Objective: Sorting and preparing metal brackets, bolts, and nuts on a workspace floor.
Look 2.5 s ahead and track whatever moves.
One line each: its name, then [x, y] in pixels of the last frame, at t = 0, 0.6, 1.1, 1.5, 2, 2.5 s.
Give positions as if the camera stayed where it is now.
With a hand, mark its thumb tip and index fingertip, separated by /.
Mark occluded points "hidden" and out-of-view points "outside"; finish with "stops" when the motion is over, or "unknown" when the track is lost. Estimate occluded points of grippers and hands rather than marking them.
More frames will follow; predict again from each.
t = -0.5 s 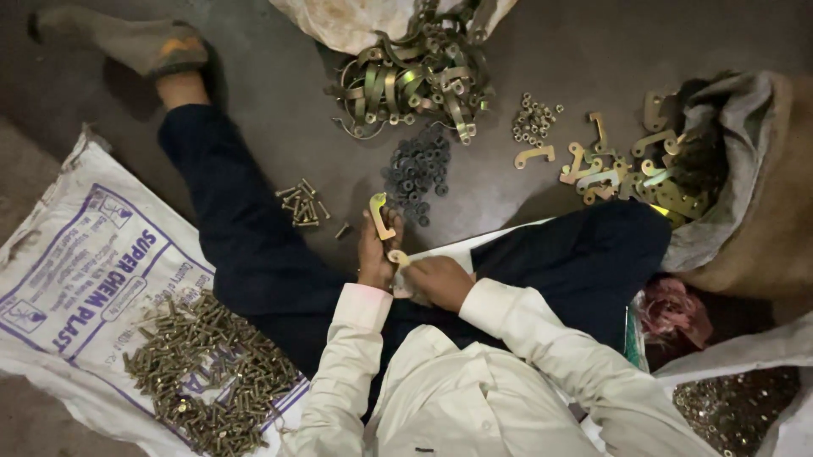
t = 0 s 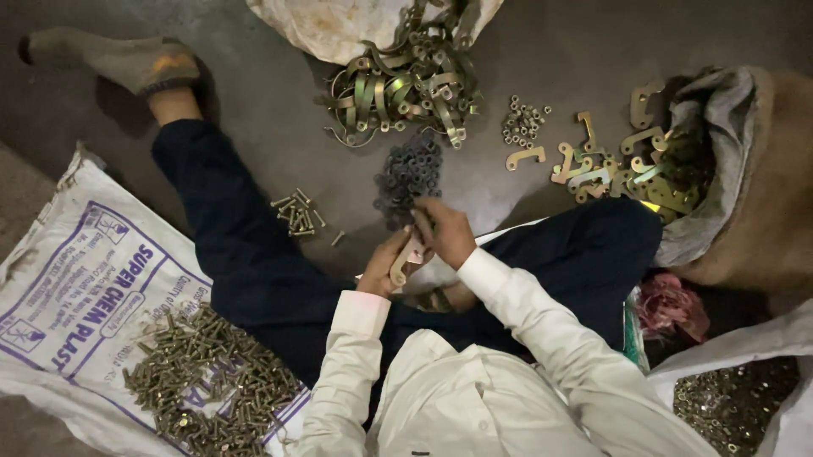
flat brass hook bracket: [401, 260] [398, 244] [390, 239] [381, 238] stops
flat brass hook bracket: [423, 225] [401, 239] [392, 237] [383, 238] stops
left hand: [403, 228]/[416, 227] [391, 221]/[403, 221] [383, 218]/[399, 226] [367, 216]/[383, 219] [369, 219]/[386, 220] [361, 219]/[376, 218]
right hand: [416, 214]/[420, 201] [430, 220]/[421, 214] [426, 232]/[421, 215] [405, 266]/[393, 258] [391, 278]/[384, 260] [442, 166]/[444, 160]

